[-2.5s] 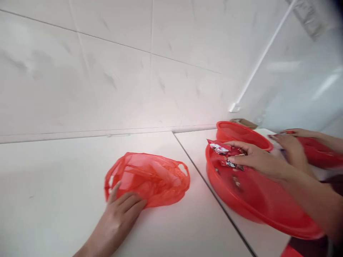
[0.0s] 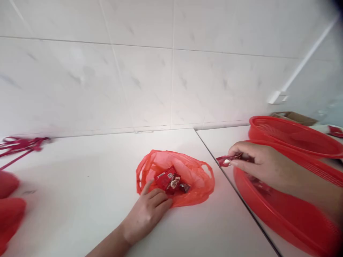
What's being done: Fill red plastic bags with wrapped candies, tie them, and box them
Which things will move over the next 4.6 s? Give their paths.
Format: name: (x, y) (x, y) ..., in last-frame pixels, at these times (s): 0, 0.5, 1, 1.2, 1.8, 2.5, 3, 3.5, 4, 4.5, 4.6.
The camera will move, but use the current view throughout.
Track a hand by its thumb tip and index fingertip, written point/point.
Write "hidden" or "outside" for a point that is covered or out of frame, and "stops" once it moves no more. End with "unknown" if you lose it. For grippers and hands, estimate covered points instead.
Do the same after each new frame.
red plastic bag: (176, 178) (167, 185) (166, 180) (161, 180) hidden (138, 213) (150, 199) (159, 191) (156, 193) stops
left hand: (166, 204)/(173, 205) (172, 224)/(175, 221) (138, 165)/(135, 156) (116, 147)/(114, 140) (113, 142)/(129, 130) (145, 157)/(149, 159) (150, 160)/(153, 164) (128, 218)/(133, 233) (143, 220)/(143, 183) (137, 171)/(143, 180) (138, 167)/(143, 173)
right hand: (229, 159)/(233, 162) (196, 171)/(193, 160) (205, 168)/(209, 174) (213, 140)/(212, 144) (174, 131)/(164, 126) (162, 148)/(152, 152) (163, 150)/(157, 151) (175, 144)/(171, 143) (169, 160)/(164, 163) (164, 153)/(161, 156) (161, 152)/(156, 160)

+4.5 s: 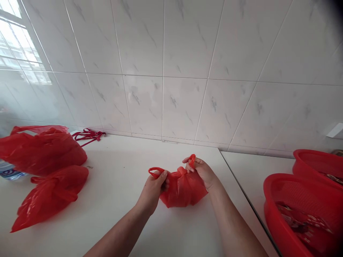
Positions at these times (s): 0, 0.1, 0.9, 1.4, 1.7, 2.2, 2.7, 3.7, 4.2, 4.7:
red plastic bag: (183, 189) (182, 189) (188, 194) (189, 196) (188, 196) (186, 195) (188, 192) (88, 187) stops
left hand: (167, 170)/(169, 179) (168, 167)/(170, 173) (180, 171)/(180, 176) (180, 173)/(185, 172) (178, 176)/(183, 175) (179, 176)/(183, 178) (187, 198)/(184, 192) (161, 196)/(163, 188) unknown
right hand: (190, 161)/(187, 163) (188, 160)/(182, 166) (186, 168)/(184, 169) (184, 173)/(187, 172) (183, 178)/(183, 175) (184, 174)/(180, 174) (185, 169)/(187, 168) (196, 167)/(197, 168) stops

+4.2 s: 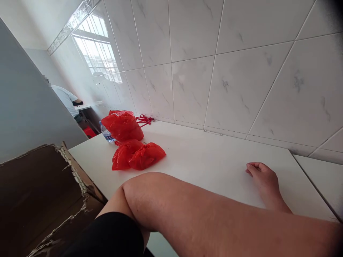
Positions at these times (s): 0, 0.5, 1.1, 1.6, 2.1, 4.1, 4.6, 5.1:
red bag stuffed with spare bags: (123, 126) (123, 126) (123, 126) (123, 126) (151, 120) (170, 125) stops
red plastic bag with torn handle: hidden hidden hidden hidden hidden (221, 158) (231, 162) (251, 185)

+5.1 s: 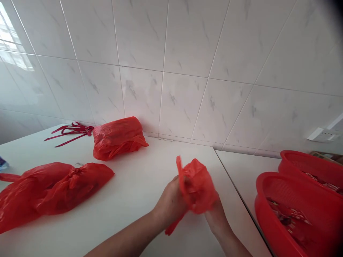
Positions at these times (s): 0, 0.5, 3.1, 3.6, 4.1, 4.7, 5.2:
red plastic bag with torn handle: (196, 187) (191, 187) (187, 197) (194, 196) (194, 198) (194, 194) (195, 195)
handful of wrapped candies: hidden hidden (261, 193) (242, 184) (221, 174) (189, 192) (189, 192)
few wrapped candies: hidden hidden hidden hidden hidden (266, 194) (254, 184)
left hand: (192, 196)/(189, 186) (160, 179)/(158, 172) (164, 193)/(155, 172) (170, 206)/(155, 178) (166, 210)/(159, 182) (164, 210)/(159, 184) (163, 212)/(159, 185)
right hand: (198, 184)/(199, 185) (221, 178)/(221, 177) (277, 207)/(267, 180) unknown

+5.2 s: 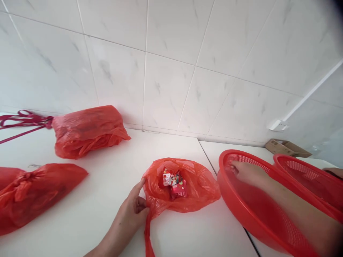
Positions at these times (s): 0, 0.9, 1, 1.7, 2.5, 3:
red plastic bag with torn handle: (181, 186) (178, 186) (178, 185) (170, 177) (172, 184) (173, 182)
few wrapped candies: (233, 170) (187, 190) (187, 190) hidden hidden hidden
left hand: (148, 207)/(143, 180) (139, 201)/(146, 176) (136, 195)/(147, 175) (151, 142)/(155, 129) (164, 157)/(169, 161) (166, 157)/(163, 161)
right hand: (236, 164)/(237, 167) (211, 175)/(209, 181) (212, 171)/(208, 176) (191, 139)/(185, 128) (170, 155)/(170, 159) (175, 161)/(172, 155)

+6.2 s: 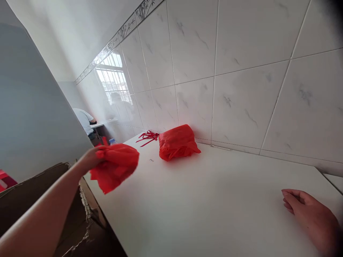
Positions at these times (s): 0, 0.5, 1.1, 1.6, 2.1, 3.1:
red bag stuffed with spare bags: (177, 142) (177, 142) (177, 142) (177, 144) (180, 155) (165, 147)
crumpled red plastic bag: hidden hidden hidden hidden (194, 162) (247, 180)

